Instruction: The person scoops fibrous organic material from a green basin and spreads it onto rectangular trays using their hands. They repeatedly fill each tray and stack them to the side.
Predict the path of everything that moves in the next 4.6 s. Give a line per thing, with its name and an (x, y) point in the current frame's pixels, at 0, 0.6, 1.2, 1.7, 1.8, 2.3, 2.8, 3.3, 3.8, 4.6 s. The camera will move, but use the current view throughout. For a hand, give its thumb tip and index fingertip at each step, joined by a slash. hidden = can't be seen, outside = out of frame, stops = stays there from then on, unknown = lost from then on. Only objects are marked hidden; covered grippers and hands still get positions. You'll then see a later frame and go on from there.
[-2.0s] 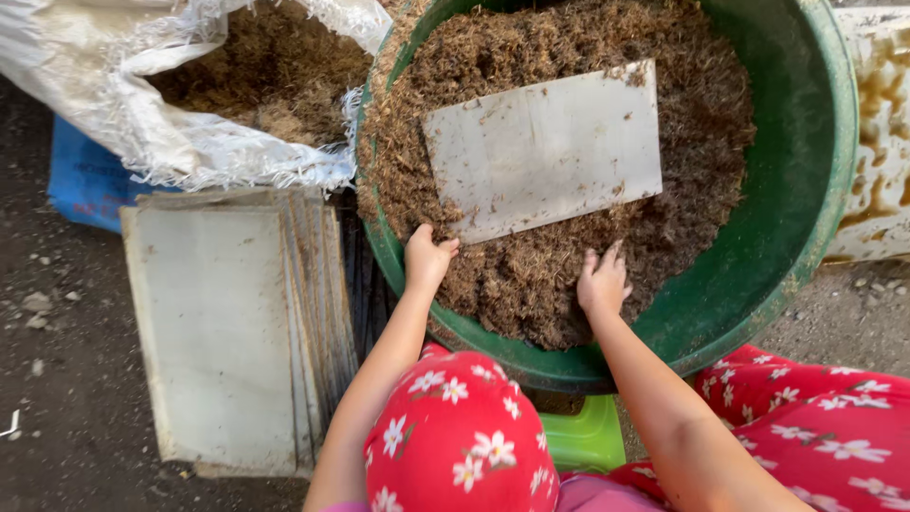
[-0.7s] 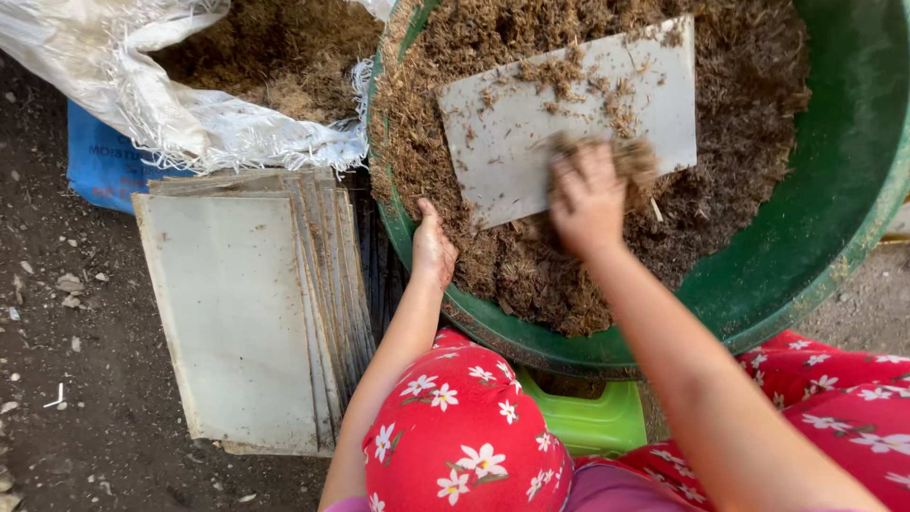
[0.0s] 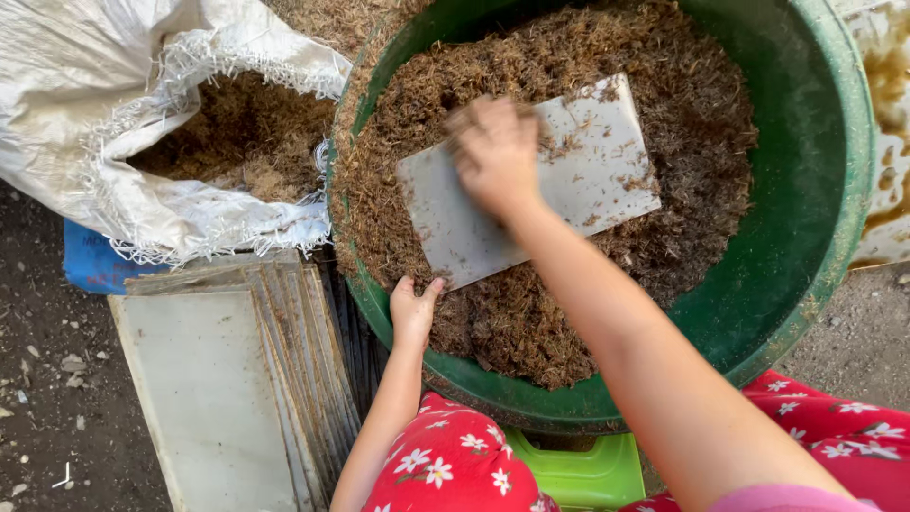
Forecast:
grey rectangular metal tray: (529, 182) (522, 166) (563, 64) (636, 68) (565, 147) (493, 172) (507, 176) (515, 187) (515, 184) (510, 196)
clump of brown fibrous material: (488, 128) (610, 245) hidden hidden hidden (544, 277) (493, 241) (555, 187) (461, 227) (406, 170)
left hand: (440, 280)/(413, 274) (436, 230)/(405, 226) (498, 10)/(485, 0) (488, 52)/(522, 26) (439, 116)/(467, 106) (394, 229)/(373, 206) (422, 236)/(426, 221) (428, 265)/(410, 254) (431, 268)/(414, 256) (418, 280)/(401, 270)
right hand: (468, 160)/(463, 129) (583, 253)/(611, 235) (507, 325)/(539, 252) (506, 325)/(518, 255) (505, 327)/(516, 258) (531, 320)/(524, 278) (479, 280)/(488, 215) (528, 213)/(516, 186) (458, 244)/(447, 218) (410, 189)/(399, 175)

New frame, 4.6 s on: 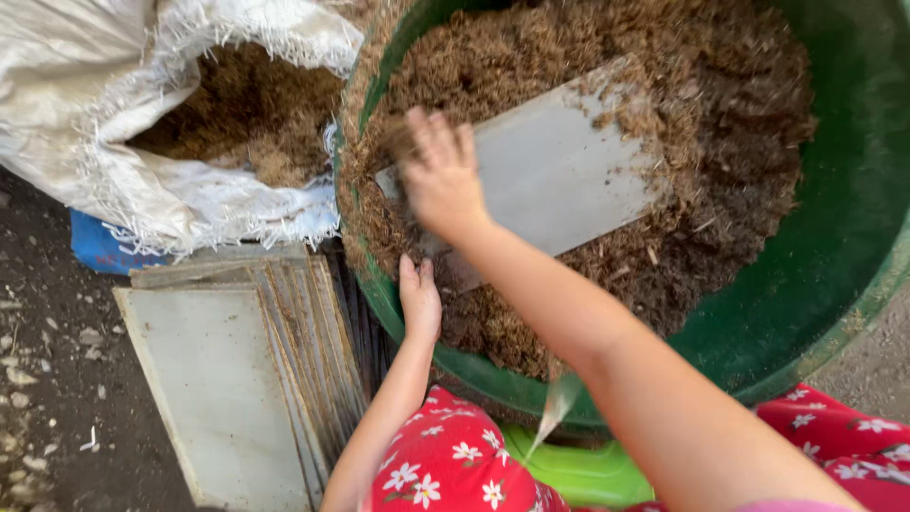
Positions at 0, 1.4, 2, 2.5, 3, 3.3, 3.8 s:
grey rectangular metal tray: (529, 174) (543, 169) (555, 150) (577, 145) (586, 150) (576, 153) (567, 159)
clump of brown fibrous material: (419, 146) (726, 195) (609, 264) (467, 193) (459, 122) (525, 81) (468, 81)
left hand: (429, 260)/(412, 249) (447, 238)/(432, 229) (477, 241)/(467, 216) (487, 240)/(486, 226) (490, 250)/(479, 232) (488, 261)/(474, 242) (478, 263)/(466, 245)
right hand: (423, 167)/(412, 152) (691, 208)/(708, 173) (603, 290)/(612, 242) (463, 233)/(437, 208) (440, 145)/(431, 115) (512, 120)/(505, 91) (476, 134)/(473, 84)

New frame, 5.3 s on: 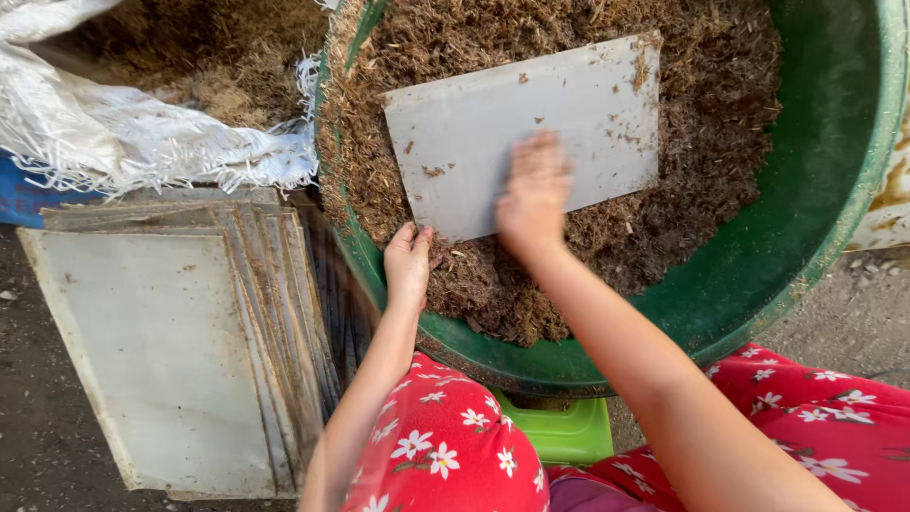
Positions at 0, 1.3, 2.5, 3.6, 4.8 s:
grey rectangular metal tray: (526, 135) (519, 104) outside (155, 247) (216, 444)
left hand: (427, 232)/(425, 221) (402, 123)/(408, 127) (312, 18)/outside (191, 362)/(186, 358) (649, 98)/outside
right hand: (521, 183)/(534, 133) (527, 264)/(555, 217) (522, 237)/(545, 204) (530, 233)/(549, 200) (855, 196)/(867, 177)

